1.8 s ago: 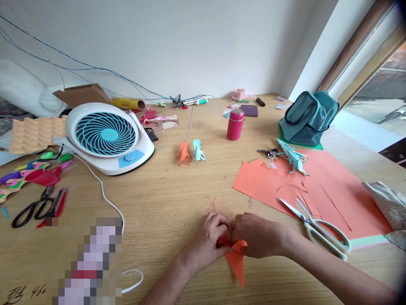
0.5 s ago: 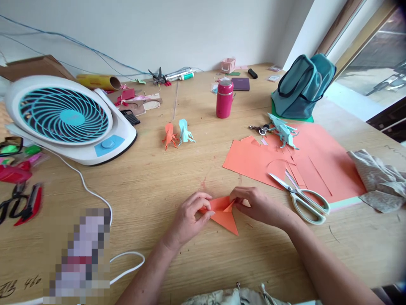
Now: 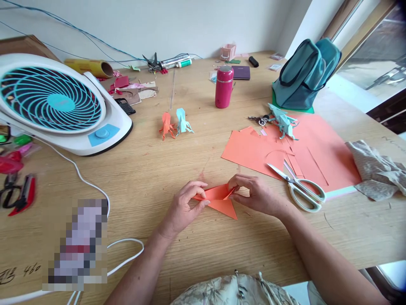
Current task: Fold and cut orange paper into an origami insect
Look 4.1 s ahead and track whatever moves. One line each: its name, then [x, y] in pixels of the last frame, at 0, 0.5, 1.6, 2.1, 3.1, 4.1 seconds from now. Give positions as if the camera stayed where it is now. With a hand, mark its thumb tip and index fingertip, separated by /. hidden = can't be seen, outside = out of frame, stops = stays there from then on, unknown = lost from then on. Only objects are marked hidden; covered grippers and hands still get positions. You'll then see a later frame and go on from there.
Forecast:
folded orange paper: [220, 200] [223, 209] stops
left hand: [208, 199]/[205, 200] [211, 205]/[209, 208] [207, 203]/[207, 204] [204, 203]/[202, 204] stops
right hand: [232, 195]/[228, 193] [228, 208]/[223, 206] [226, 203]/[229, 203] [225, 203]/[230, 205] [224, 199]/[232, 206] [225, 199]/[232, 202]

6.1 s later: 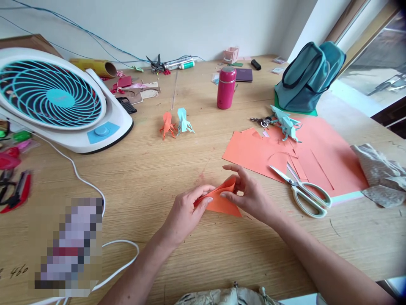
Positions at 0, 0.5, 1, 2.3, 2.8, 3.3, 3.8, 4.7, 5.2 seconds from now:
folded orange paper: [223, 199] [223, 203] [222, 203] [222, 210] [222, 210] [222, 210] [221, 210] [220, 206] [221, 202]
left hand: [210, 198]/[217, 192] [214, 202]/[216, 190] [212, 202]/[210, 205] [212, 203]/[210, 207] [213, 204]/[218, 197] [216, 205]/[217, 198] [215, 204]/[217, 201] [210, 199]/[215, 196] [210, 198]/[209, 201]
right hand: [222, 193]/[222, 170] [222, 190]/[223, 171] [221, 196]/[228, 196] [219, 199]/[228, 205] [218, 200]/[227, 204] [219, 199]/[226, 202] [217, 198]/[226, 201] [214, 201]/[218, 204] [216, 196]/[221, 199]

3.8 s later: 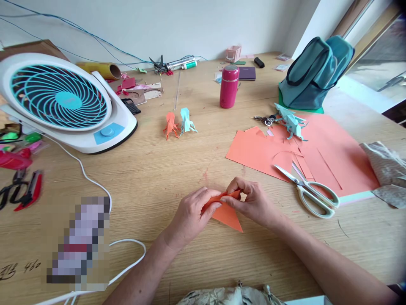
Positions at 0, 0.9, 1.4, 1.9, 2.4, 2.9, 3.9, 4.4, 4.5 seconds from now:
folded orange paper: [225, 209] [223, 205] [225, 201] [226, 197] [228, 193] [231, 188] stops
left hand: [219, 203]/[221, 200] [214, 198]/[219, 195] [214, 197]/[213, 200] [212, 197]/[212, 200] [210, 193]/[212, 195] [205, 193]/[203, 187] [203, 190]/[197, 189] [203, 190]/[202, 185] [204, 190]/[203, 189]
right hand: [221, 197]/[230, 200] [218, 200]/[222, 203] [220, 195]/[225, 198] [222, 190]/[227, 195] [227, 186]/[229, 193] [233, 182]/[232, 184] [237, 186]/[241, 187] [236, 187]/[238, 183] [236, 187]/[238, 185]

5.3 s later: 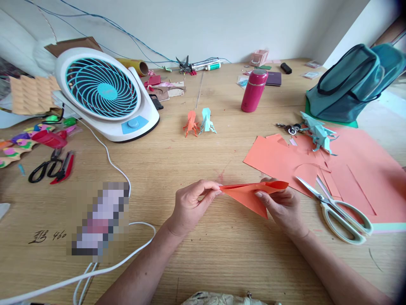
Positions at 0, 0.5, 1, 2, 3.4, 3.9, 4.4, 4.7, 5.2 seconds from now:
folded orange paper: [252, 195] [252, 194] [253, 193] [254, 194] [254, 198] [257, 196] [264, 200] [260, 196] [256, 196]
left hand: [218, 192]/[219, 191] [218, 190]/[219, 195] [220, 188]/[220, 186] [219, 190]/[224, 179] [228, 198]/[227, 204] [228, 194]/[225, 197] stops
right hand: [256, 193]/[259, 196] [257, 193]/[259, 192] [259, 191]/[260, 190] [260, 191]/[259, 191] [238, 204]/[239, 204] [245, 197]/[247, 203] [243, 201]/[250, 205] [244, 199]/[247, 201] [246, 195]/[252, 201]

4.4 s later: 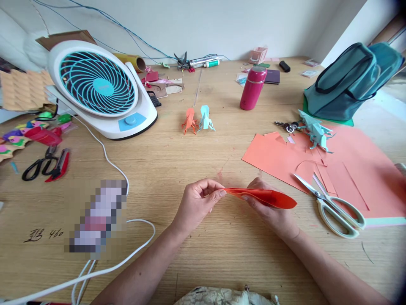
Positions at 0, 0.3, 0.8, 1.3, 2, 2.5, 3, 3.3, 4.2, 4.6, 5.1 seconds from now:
folded orange paper: [261, 197] [258, 193] [254, 192] [252, 193] [247, 197] [242, 194] [240, 194] [238, 198] [235, 202] [235, 203] [236, 206]
left hand: [227, 191]/[223, 194] [227, 191]/[222, 194] [229, 192]/[222, 196] [228, 198]/[228, 200] [230, 201]/[229, 206] [229, 201]/[225, 206] [225, 198]/[221, 204] [226, 202]/[221, 208] [229, 202]/[218, 209] [229, 202]/[215, 209] [230, 208]/[219, 214]
right hand: [241, 197]/[248, 202] [242, 195]/[245, 197] [244, 191]/[250, 197] [240, 196]/[248, 203] [236, 199]/[237, 203] [238, 200]/[238, 200] [240, 200]/[243, 199] [236, 205]/[244, 206] [237, 204]/[243, 209] [247, 191]/[250, 198] [239, 206]/[247, 209]

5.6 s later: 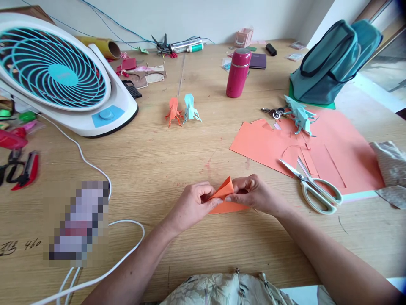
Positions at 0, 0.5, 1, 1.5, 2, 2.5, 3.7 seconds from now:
folded orange paper: [225, 197] [226, 199] [228, 204] [228, 206] [227, 203] [228, 185] [225, 214]
left hand: [220, 200]/[208, 206] [219, 201]/[208, 207] [221, 205]/[207, 209] [221, 205]/[208, 209] [220, 201]/[208, 207] [208, 179]/[205, 186] [218, 188]/[216, 195]
right hand: [224, 202]/[234, 205] [228, 207]/[232, 202] [231, 185]/[240, 188] [224, 201]/[236, 204] [224, 203]/[233, 204] [231, 179]/[253, 189] [221, 203]/[232, 210]

